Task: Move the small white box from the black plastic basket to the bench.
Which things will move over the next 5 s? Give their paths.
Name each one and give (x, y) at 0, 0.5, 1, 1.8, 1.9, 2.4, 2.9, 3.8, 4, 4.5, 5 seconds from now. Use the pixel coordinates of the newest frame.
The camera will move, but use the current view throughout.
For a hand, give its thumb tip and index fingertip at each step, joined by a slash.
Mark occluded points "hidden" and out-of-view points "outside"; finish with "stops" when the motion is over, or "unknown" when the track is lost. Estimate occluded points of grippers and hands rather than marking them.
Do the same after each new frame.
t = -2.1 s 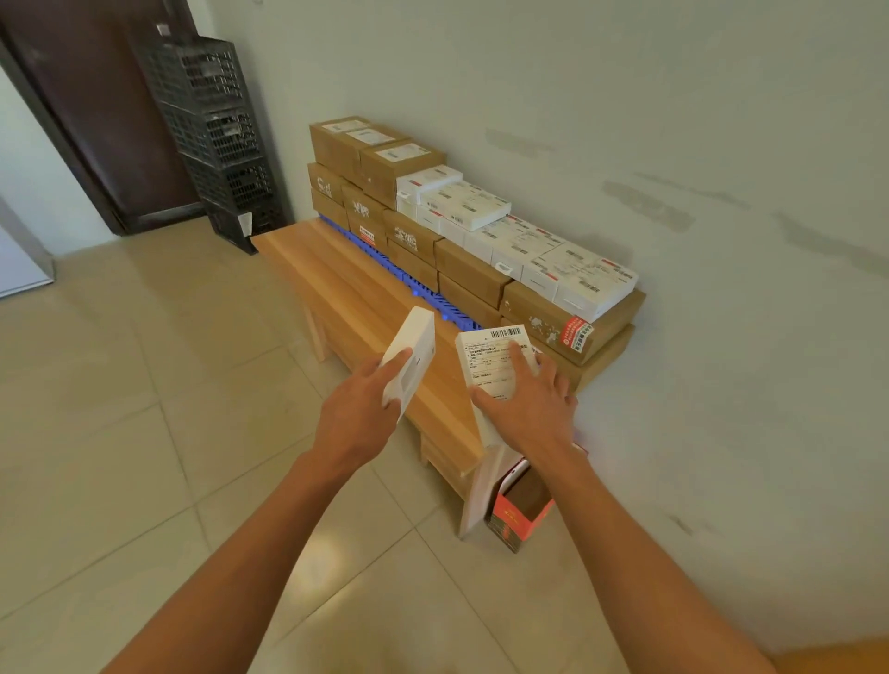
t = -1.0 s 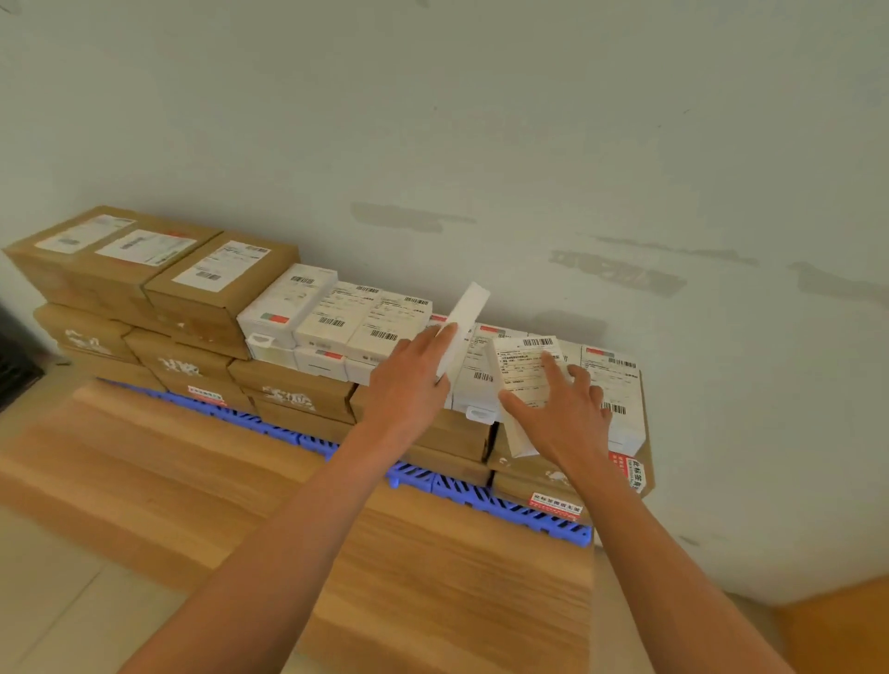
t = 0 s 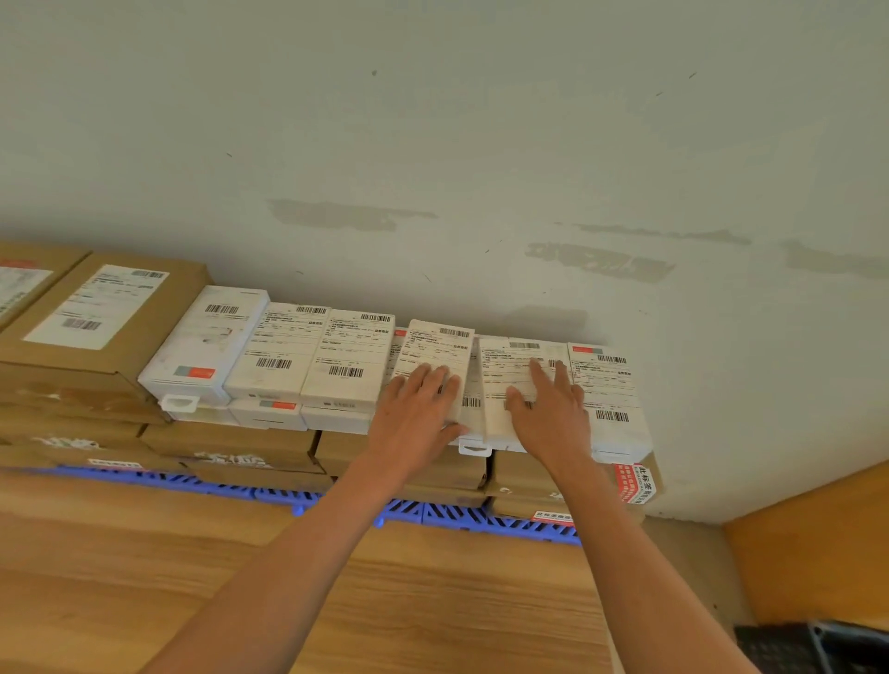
small white labeled box: (515, 386) (489, 372) stops
left hand: (465, 428)/(453, 377) (436, 415)/(442, 372) (475, 419)/(480, 389) outside unknown
right hand: (512, 389)/(536, 359) (492, 389)/(492, 368) (539, 421)/(550, 399) unknown

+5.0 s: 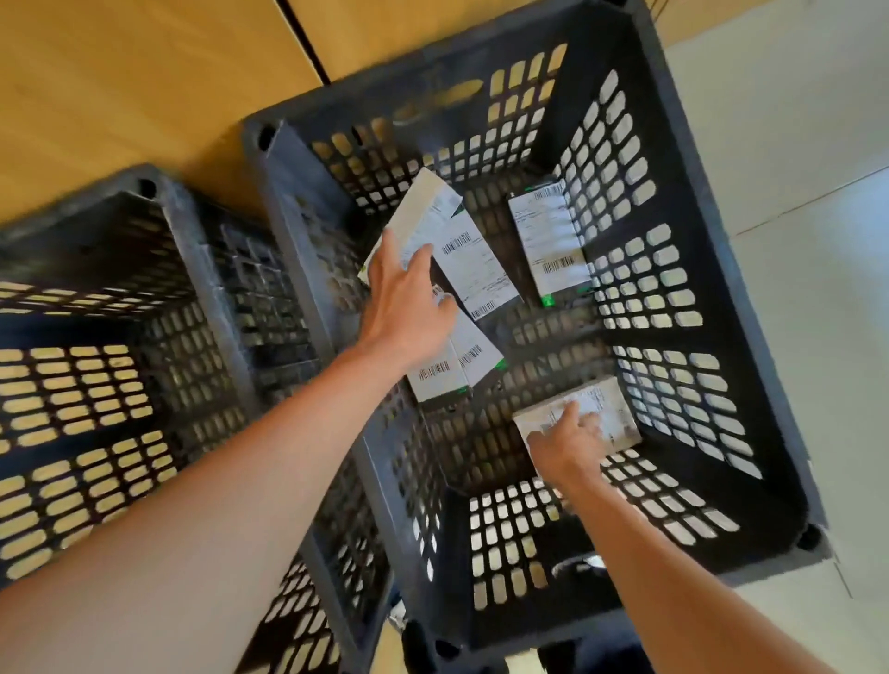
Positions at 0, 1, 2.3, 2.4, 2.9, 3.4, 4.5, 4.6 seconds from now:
small white labeled box: (578, 421) (557, 363) hidden hidden hidden hidden hidden hidden
left hand: (446, 293)/(429, 249) (426, 278)/(432, 223) unknown
right hand: (540, 430)/(582, 400) (511, 387)/(565, 341) unknown

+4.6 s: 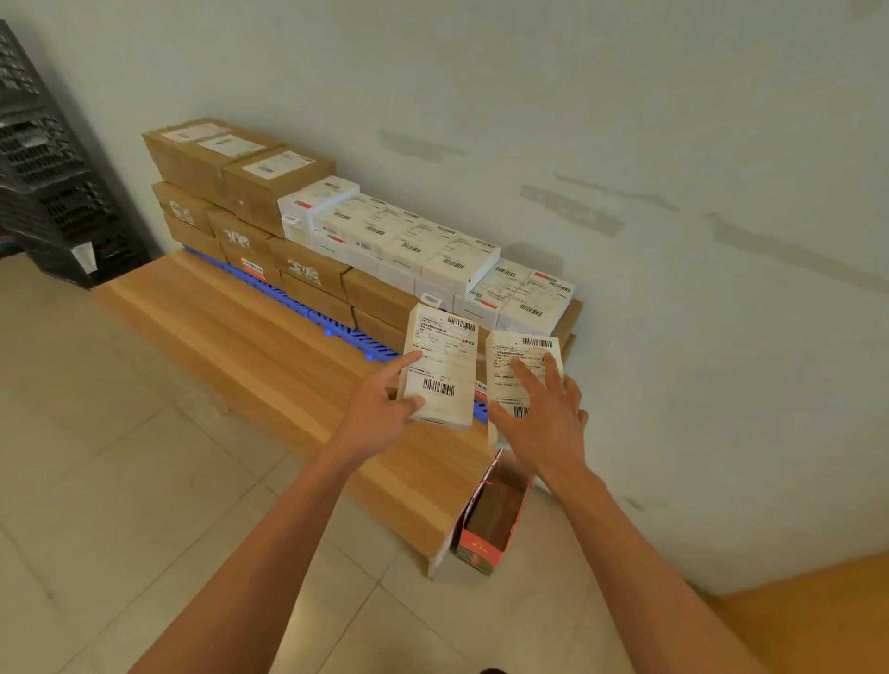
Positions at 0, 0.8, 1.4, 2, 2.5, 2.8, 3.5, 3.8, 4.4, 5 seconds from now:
small white labeled box: (440, 364) (517, 266) (510, 270) (509, 269) (502, 263) (502, 263) hidden hidden hidden hidden
small white labeled box: (524, 381) (561, 301) (555, 293) (555, 288) (548, 280) (548, 280) hidden hidden hidden hidden
left hand: (420, 400)/(420, 353) (506, 276)/(513, 250) (489, 272)/(500, 264) (484, 274)/(496, 269) (484, 270)/(498, 262) (552, 305)/(571, 298) outside outside outside outside
right hand: (492, 406)/(516, 362) (532, 305)/(561, 290) (528, 294)/(558, 285) (530, 285)/(555, 279) (546, 287)/(569, 280) (595, 339)/(613, 336) outside outside unknown

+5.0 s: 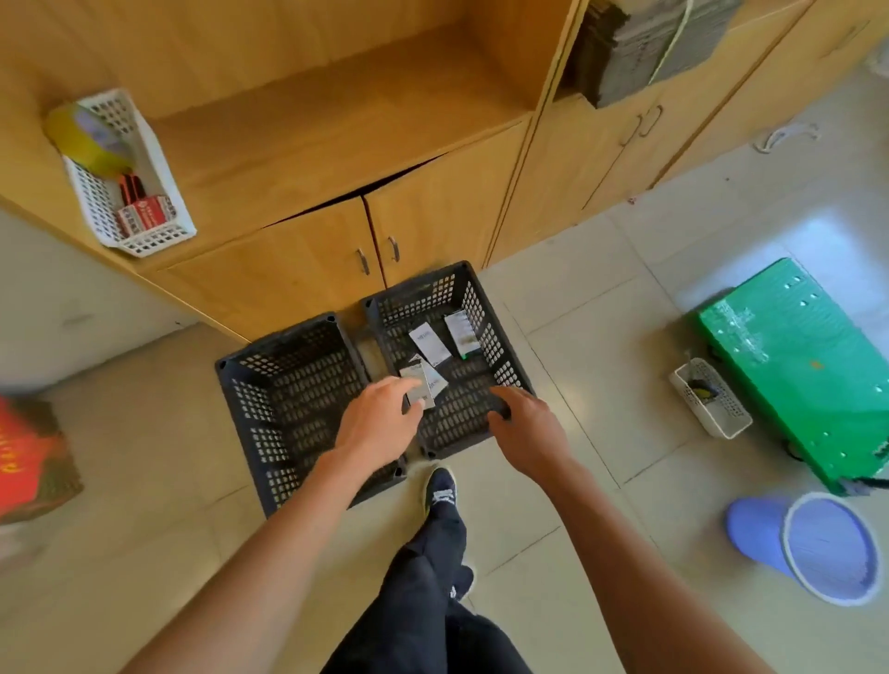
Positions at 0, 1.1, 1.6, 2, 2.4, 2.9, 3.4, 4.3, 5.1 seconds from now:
slim black box with white label: (415, 385) (415, 385) (418, 384) (418, 383) (419, 380) (424, 350) (320, 360) outside hidden
slim black box with white label: (432, 377) (432, 377) (438, 376) (439, 378) (440, 374) (465, 333) (397, 310) outside hidden
left hand: (420, 395)/(420, 378) (433, 394)/(417, 382) (437, 404)/(422, 386) (434, 400)/(412, 382) (438, 395)/(415, 375) (447, 369)/(420, 346) (364, 372)/(312, 355) outside unknown
right hand: (495, 410)/(493, 388) (456, 395)/(440, 374) (471, 396)/(449, 380) (452, 402)/(444, 378) (452, 397)/(443, 374) (467, 364)/(465, 337) (415, 357)/(404, 313) outside unknown

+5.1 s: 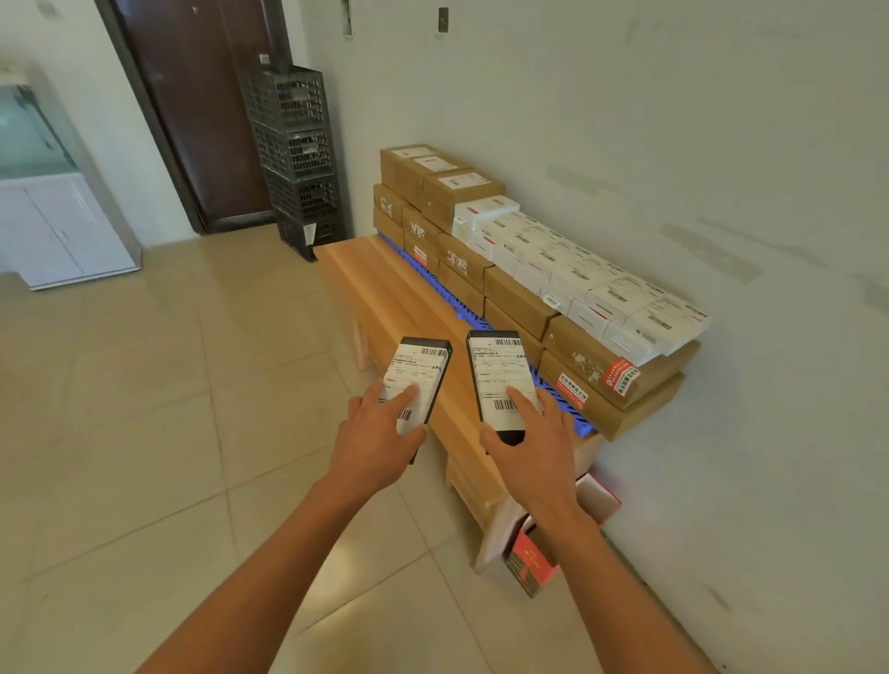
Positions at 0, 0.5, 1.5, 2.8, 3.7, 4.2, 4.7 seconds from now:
slim black box with white label: (414, 385) (406, 252) (494, 191) (484, 187) hidden hidden hidden
slim black box with white label: (501, 384) (463, 264) (519, 203) (501, 198) hidden hidden hidden
left hand: (422, 421)/(412, 380) (413, 282)/(412, 261) (500, 218)/(504, 213) (539, 255)/(559, 254) outside outside unknown
right hand: (484, 421)/(515, 382) (449, 292)/(478, 274) (509, 220)/(533, 224) (535, 286)/(549, 285) outside unknown

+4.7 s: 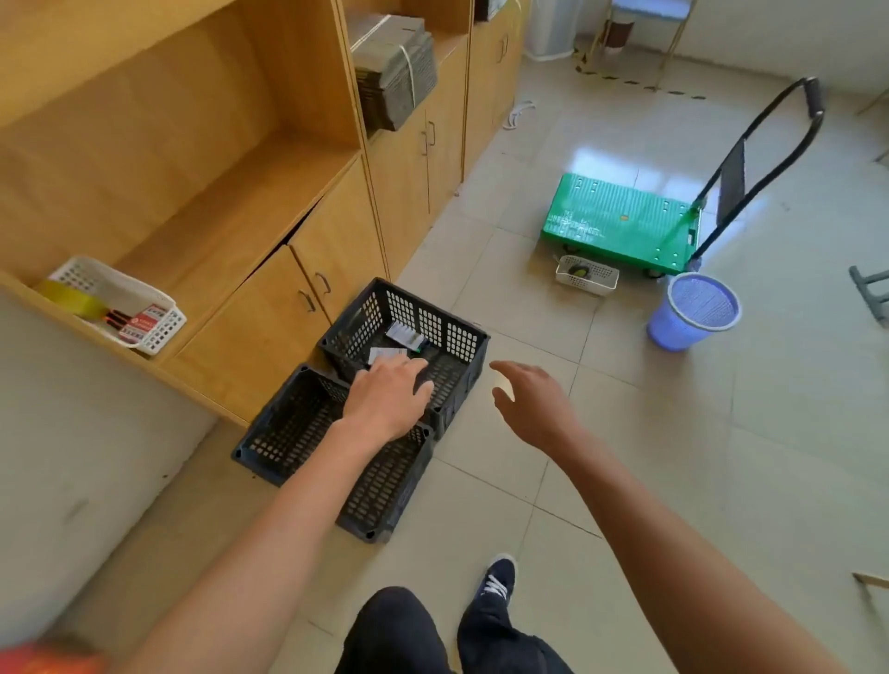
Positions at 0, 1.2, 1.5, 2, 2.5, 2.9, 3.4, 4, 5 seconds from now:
slim black box with white label: (386, 356) (386, 356) (386, 356) (386, 356) (384, 367) (388, 360) (370, 320) (255, 377) hidden
slim black box with white label: (406, 336) (406, 336) (406, 336) (406, 336) (408, 344) (414, 339) (406, 293) (289, 305) outside
left hand: (431, 380)/(423, 358) (402, 317)/(391, 315) (405, 352)/(396, 352) (412, 370)/(399, 353) (405, 361)/(380, 366) (409, 360)/(386, 355) (400, 325)/(369, 313) (313, 368)/(247, 366) unknown
right hand: (497, 387)/(491, 360) (430, 311)/(419, 310) (431, 347)/(420, 340) (423, 359)/(409, 347) (417, 359)/(406, 342) (423, 353)/(413, 338) (420, 312)/(407, 294) (329, 326)/(297, 298) outside

